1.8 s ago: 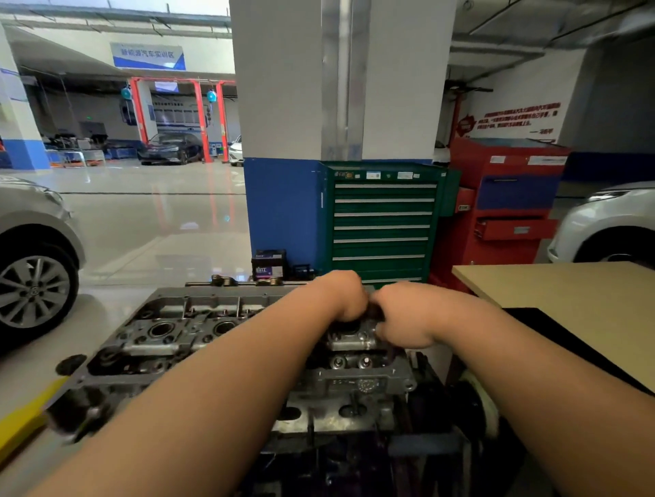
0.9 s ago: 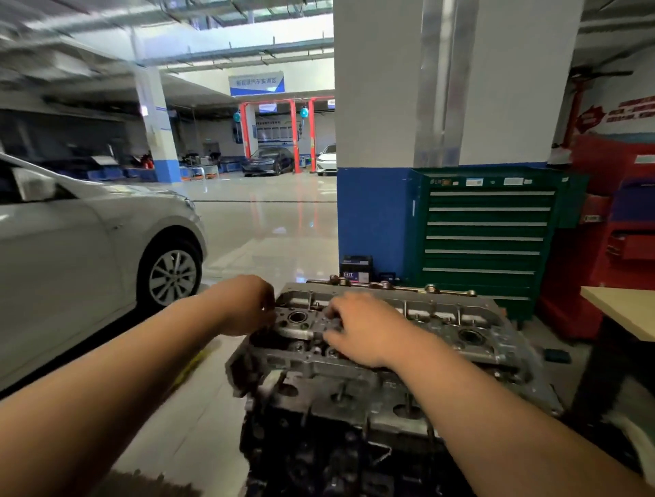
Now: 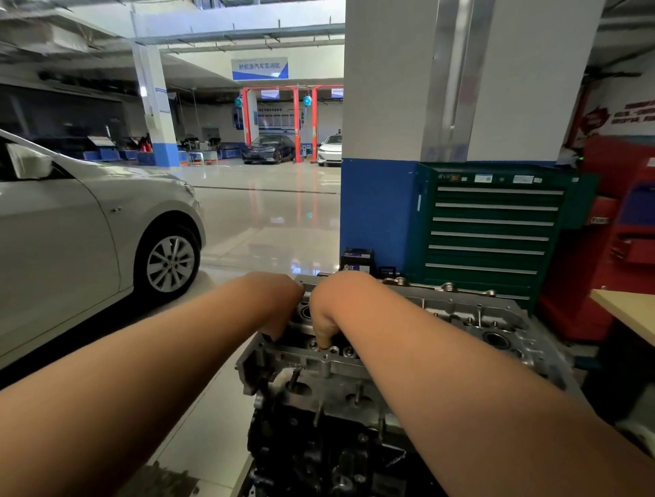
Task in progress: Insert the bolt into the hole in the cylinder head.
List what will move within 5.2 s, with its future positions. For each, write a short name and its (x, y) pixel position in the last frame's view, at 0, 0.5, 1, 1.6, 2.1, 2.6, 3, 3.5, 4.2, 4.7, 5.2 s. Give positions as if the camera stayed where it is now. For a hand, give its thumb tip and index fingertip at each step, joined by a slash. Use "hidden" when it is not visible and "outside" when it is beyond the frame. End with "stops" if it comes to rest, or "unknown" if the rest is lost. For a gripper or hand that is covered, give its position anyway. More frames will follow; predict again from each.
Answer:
left hand: (274, 330)/(296, 299) (278, 317)/(265, 314) (273, 313)/(264, 321) (275, 316)/(268, 328) (283, 324)/(266, 321) (272, 329)/(268, 321) (270, 330)/(272, 303) (273, 331)/(271, 309) (303, 296)/(282, 298) (308, 297)/(284, 294) (303, 296)/(287, 288)
right hand: (320, 344)/(328, 325) (325, 312)/(335, 289) (340, 306)/(350, 299) (343, 305)/(352, 299) (346, 304)/(351, 300) (349, 305)/(353, 300) (351, 304)/(353, 301) (351, 304)/(353, 301) (352, 304)/(353, 301) (354, 298)/(355, 298) (358, 293)/(357, 293)

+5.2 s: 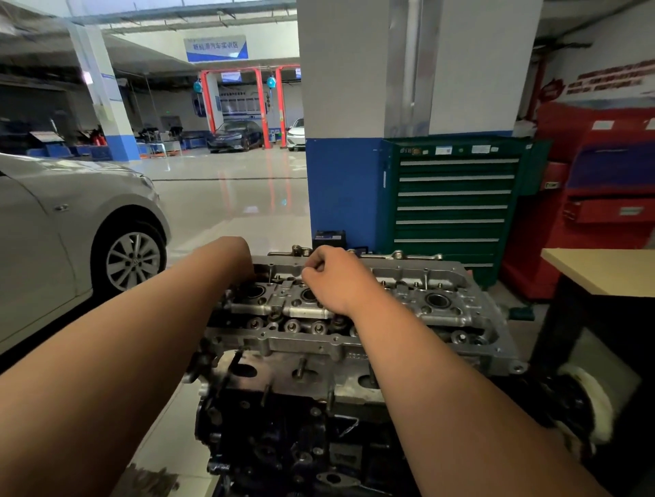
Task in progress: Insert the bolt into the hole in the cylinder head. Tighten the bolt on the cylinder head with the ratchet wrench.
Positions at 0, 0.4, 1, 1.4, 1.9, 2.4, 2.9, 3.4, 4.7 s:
ratchet wrench with black and red handle: hidden hidden hidden hidden hidden hidden hidden outside (405, 341)
chrome socket with long black bit: hidden hidden hidden hidden hidden outside outside outside (265, 330)
left hand: (252, 277)/(234, 270) (252, 274)/(229, 277) (251, 273)/(235, 276) (361, 236)/(352, 248) unknown
right hand: (303, 267)/(303, 267) (302, 273)/(303, 272) (304, 265)/(303, 267) (404, 253)/(406, 271) unknown

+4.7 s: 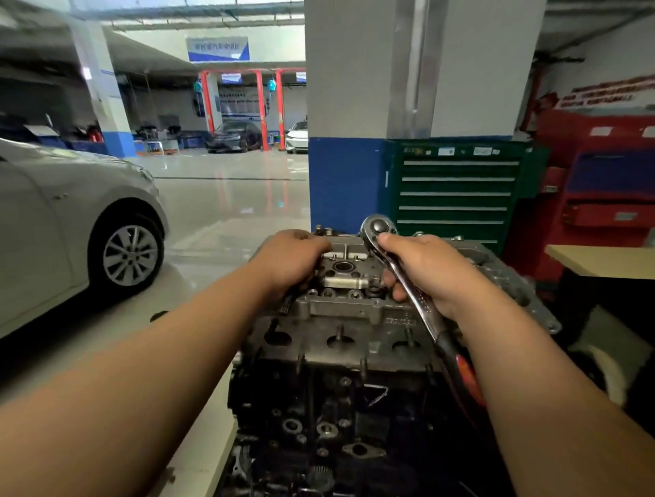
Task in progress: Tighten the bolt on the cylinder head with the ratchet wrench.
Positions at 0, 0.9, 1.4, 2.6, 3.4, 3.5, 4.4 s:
ratchet wrench with black and red handle: (428, 313) (401, 225) (370, 240) (300, 213) (335, 225) (334, 226) (344, 201)
chrome socket with long black bit: (288, 300) (262, 260) (244, 231) (235, 235) hidden hidden hidden
left hand: (328, 243)/(324, 259) (353, 173)/(354, 158) (269, 159)/(283, 182) (238, 191)/(262, 207) (272, 206)/(276, 221) (260, 208)/(272, 219) (261, 232)/(274, 235)
right hand: (378, 234)/(374, 262) (332, 170)/(325, 203) (267, 160)/(290, 217) (273, 206)/(281, 199) (262, 200)/(281, 220) (272, 199)/(289, 217) (206, 203)/(254, 196)

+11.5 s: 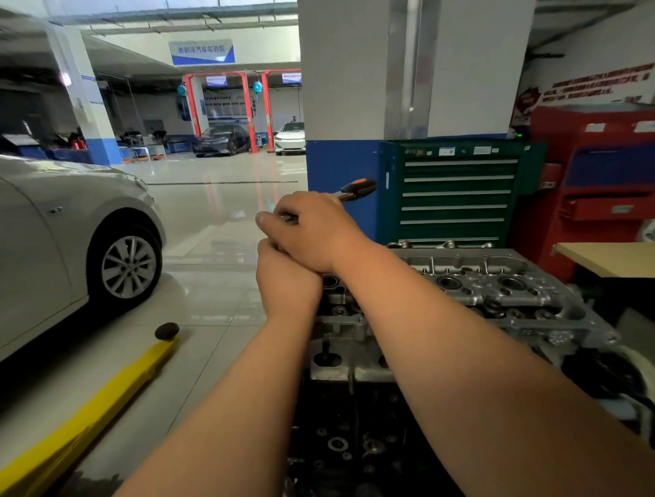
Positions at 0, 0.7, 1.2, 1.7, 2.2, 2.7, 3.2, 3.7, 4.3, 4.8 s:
ratchet wrench with black and red handle: (325, 200) (393, 222) (382, 139) (472, 273) (475, 277) stops
right hand: (256, 211)/(278, 234) (285, 239)/(293, 215) (353, 122)/(360, 128) (376, 233)/(383, 226) (274, 270)/(279, 272) (283, 279)/(281, 279) (280, 283)/(281, 283) (283, 284)/(281, 280) (280, 284)/(276, 274) (284, 287)/(282, 284)

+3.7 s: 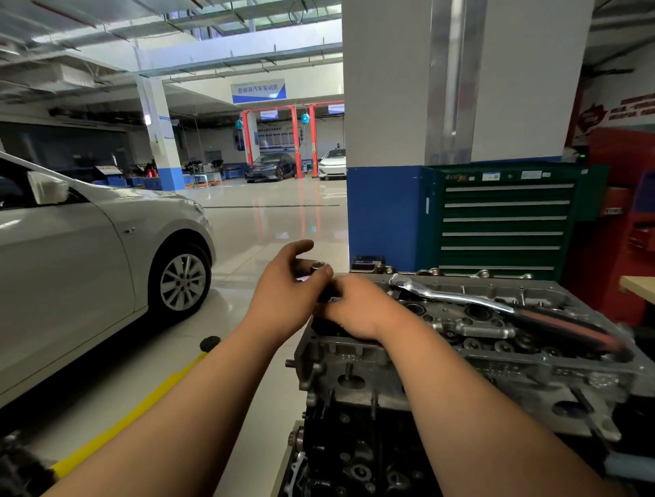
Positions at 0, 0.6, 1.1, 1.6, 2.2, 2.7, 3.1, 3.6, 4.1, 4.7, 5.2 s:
left hand: (326, 266)/(317, 242) (324, 268)/(321, 261) (335, 273)/(317, 259) (327, 271)/(315, 254) (328, 272)/(317, 263) (327, 272)/(320, 255) (330, 272)/(322, 263) (331, 275)/(315, 273) (325, 273)/(322, 257) (332, 274)/(313, 278) (329, 273)/(319, 278)

